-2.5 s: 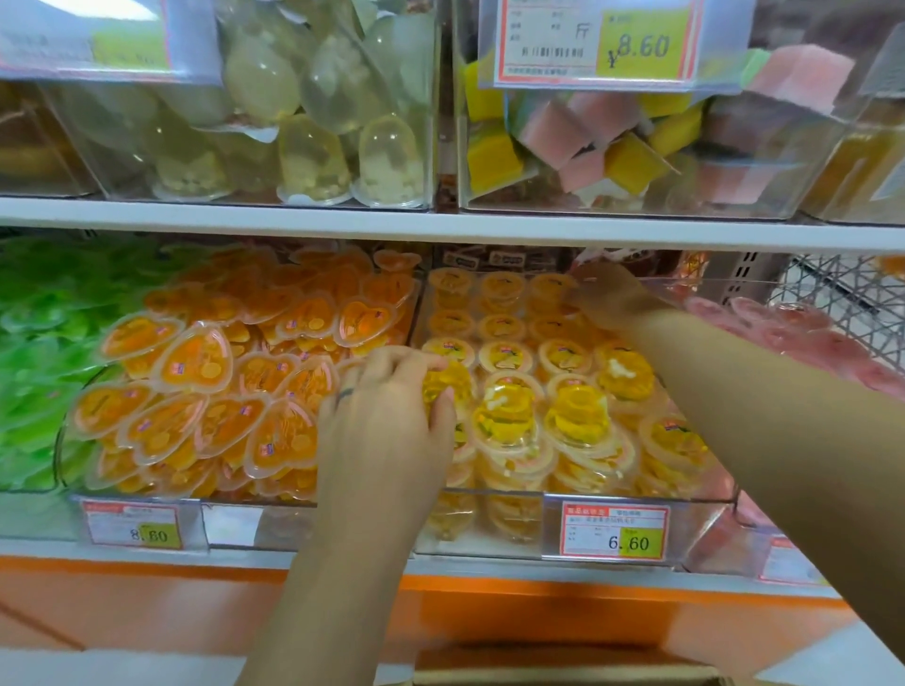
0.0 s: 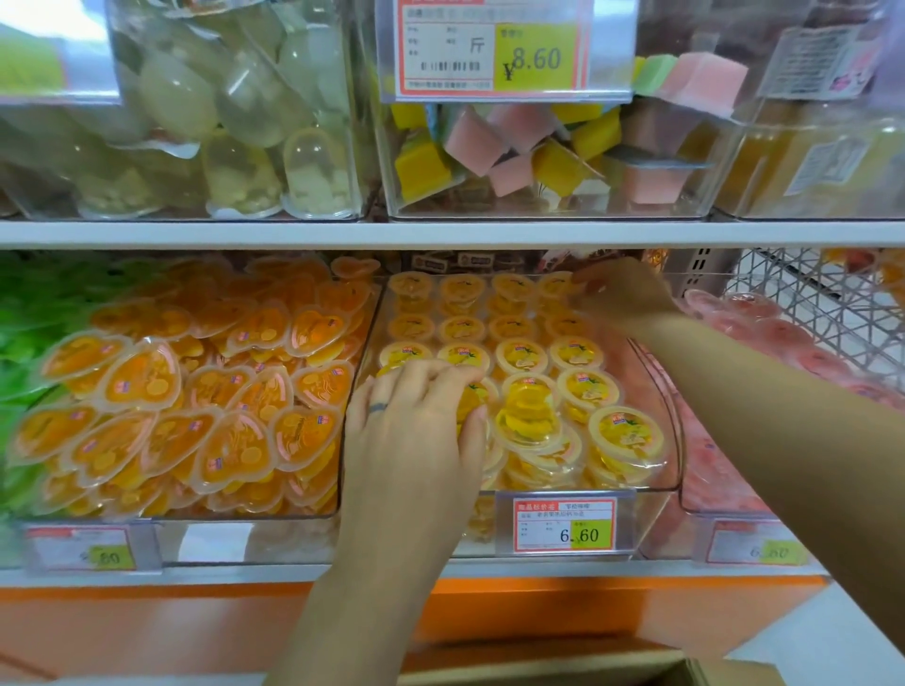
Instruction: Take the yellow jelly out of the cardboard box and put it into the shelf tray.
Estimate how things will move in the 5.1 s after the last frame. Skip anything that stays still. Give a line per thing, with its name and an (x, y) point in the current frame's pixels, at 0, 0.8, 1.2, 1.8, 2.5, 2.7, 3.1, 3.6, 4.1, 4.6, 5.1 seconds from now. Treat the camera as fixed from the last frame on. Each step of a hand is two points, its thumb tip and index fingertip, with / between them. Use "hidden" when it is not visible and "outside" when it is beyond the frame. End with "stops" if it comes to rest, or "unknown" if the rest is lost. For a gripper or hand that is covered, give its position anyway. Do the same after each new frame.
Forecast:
yellow jelly cup: (529, 410) (529, 408) (547, 384) (510, 367) (400, 303) stops
yellow jelly cup: (399, 388) (399, 388) (399, 388) (399, 388) (399, 388) (399, 388) (399, 381) (419, 369) (445, 344) (452, 310) (452, 310)
left hand: (474, 404)/(475, 369) (473, 427)/(470, 387) (502, 396)/(499, 356) (463, 375)/(473, 346) (397, 411)/(403, 388) (383, 407)/(393, 379) (362, 396)/(369, 356) (395, 365)/(400, 365) (402, 373)/(410, 344) (403, 398)/(413, 371) (410, 406)/(424, 381)
right hand: (566, 295)/(568, 280) (524, 427)/(512, 352) (544, 360)/(537, 377) (529, 356)/(527, 362) (426, 299)/(428, 282) (427, 304)/(433, 292) (374, 383)/(383, 357) (418, 314)/(424, 385) (460, 328)/(463, 330) (483, 291)/(493, 298) (445, 363)/(444, 327)

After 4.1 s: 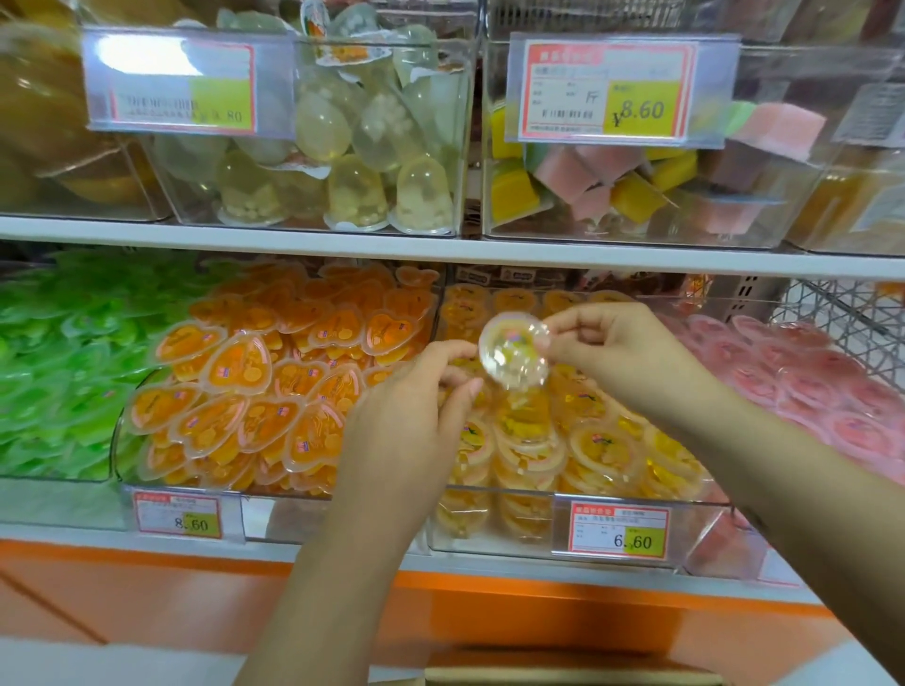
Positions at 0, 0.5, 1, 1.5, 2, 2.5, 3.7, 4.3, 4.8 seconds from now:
yellow jelly cup: (515, 351) (516, 321) (516, 321) (516, 321) (516, 321) (516, 321) hidden hidden hidden
yellow jelly cup: (525, 417) (525, 417) (525, 417) (548, 391) (540, 426) (605, 320) hidden hidden hidden
left hand: (479, 375)/(485, 349) (473, 398)/(481, 375) (479, 406)/(489, 384) (526, 385)/(537, 354) (519, 396)/(545, 375) (503, 401)/(519, 368) outside outside outside
right hand: (529, 337)/(533, 339) (536, 304)/(543, 312) (514, 368)/(510, 336) (562, 349)/(520, 371) (543, 400)/(551, 408) (596, 319)/(587, 325) outside outside outside

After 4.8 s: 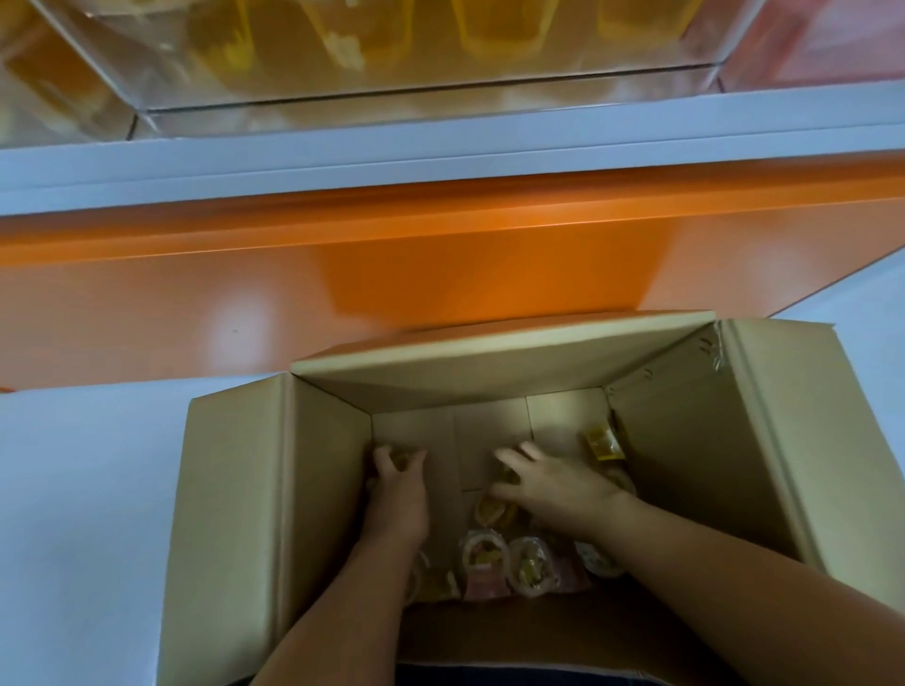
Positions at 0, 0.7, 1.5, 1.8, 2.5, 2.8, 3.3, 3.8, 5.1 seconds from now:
yellow jelly cup: (495, 508) (522, 475) hidden hidden hidden hidden hidden hidden hidden
left hand: (416, 505)/(419, 444) (455, 488)/(471, 441) unknown
right hand: (529, 497)/(483, 477) (534, 492)/(509, 463) unknown

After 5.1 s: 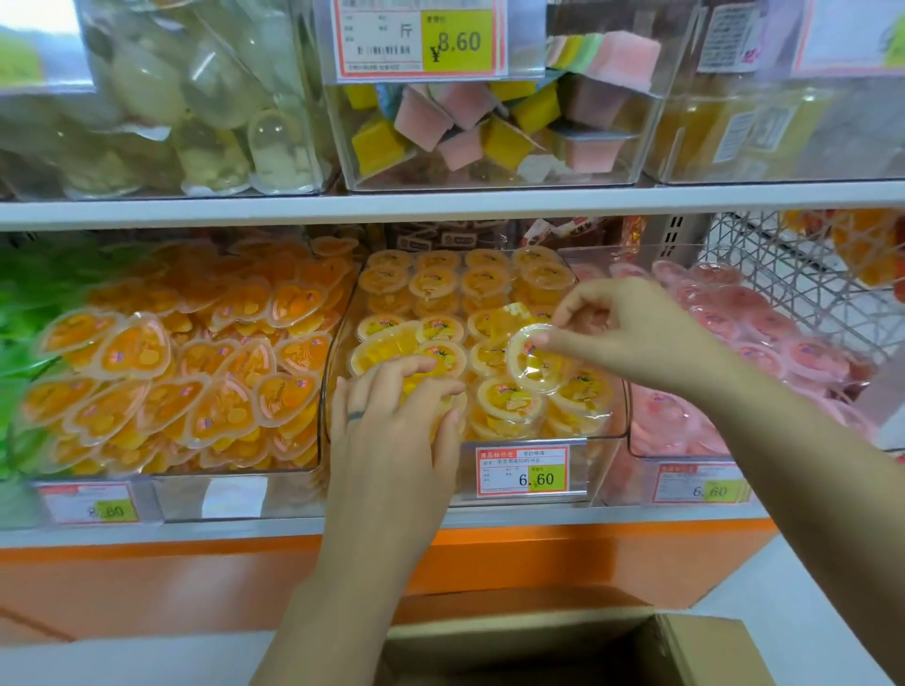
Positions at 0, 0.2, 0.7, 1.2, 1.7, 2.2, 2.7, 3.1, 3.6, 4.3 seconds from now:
yellow jelly cup: (539, 356) (544, 360) (588, 284) (556, 301) (557, 298) (553, 296) (548, 294) hidden hidden hidden
yellow jelly cup: (509, 321) (509, 321) (509, 321) (509, 321) (509, 321) (493, 331) (475, 374) (480, 334) (491, 309) (499, 305)
left hand: (452, 405)/(459, 390) (451, 417)/(459, 398) (453, 417)/(463, 396) (452, 419)/(462, 400) (451, 416)/(460, 400) (451, 413)/(460, 391) (453, 376)/(450, 370) (441, 374)/(440, 370) (424, 398)/(422, 362) (407, 397)/(409, 357)
right hand: (528, 336)/(555, 338) (550, 343)/(565, 344) (563, 288)/(563, 287) (543, 294)/(553, 283) (532, 307)/(537, 279) (493, 310)/(489, 317) (500, 319)/(502, 376) (490, 339)/(491, 320) (502, 296)/(504, 269) (440, 351)/(445, 308)

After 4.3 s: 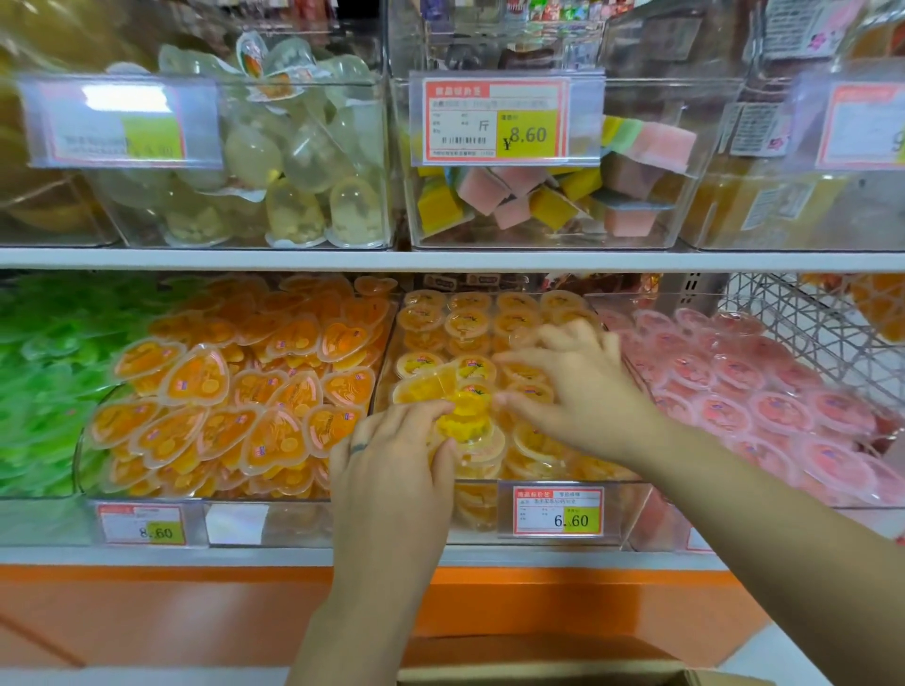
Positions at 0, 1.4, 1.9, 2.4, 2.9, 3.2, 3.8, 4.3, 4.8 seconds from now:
yellow jelly cup: (465, 414) (524, 343) (480, 337) (484, 345) stops
yellow jelly cup: (426, 386) (426, 386) (426, 386) (426, 386) (431, 391) (434, 395) (443, 368) (421, 342) (427, 342)
left hand: (450, 434)/(452, 396) (500, 343)/(498, 345) (464, 334)/(457, 332) (464, 328)/(450, 326) (442, 389)/(445, 379) (464, 403)/(457, 400) (473, 394)/(449, 312) (448, 346)/(406, 329) (433, 352)/(426, 322)
right hand: (482, 392)/(484, 349) (535, 345)/(532, 321) (555, 358)/(530, 335) (548, 360)/(526, 334) (480, 374)/(458, 328) (465, 394)/(449, 371) (472, 374)/(453, 347) (521, 381)/(522, 330) (523, 380)/(520, 329)

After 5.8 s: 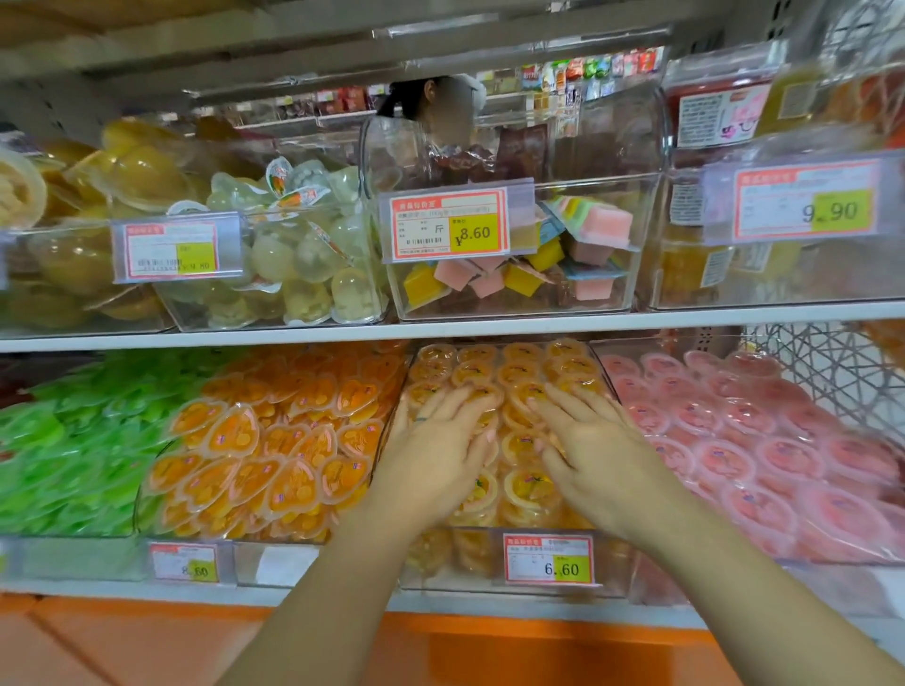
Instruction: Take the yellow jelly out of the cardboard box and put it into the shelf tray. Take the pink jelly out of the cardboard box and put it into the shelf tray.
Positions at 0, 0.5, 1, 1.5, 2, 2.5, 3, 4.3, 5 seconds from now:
left hand: (490, 420)/(497, 382) outside outside outside outside outside outside outside outside
right hand: (528, 425)/(517, 382) outside outside outside outside outside outside outside outside

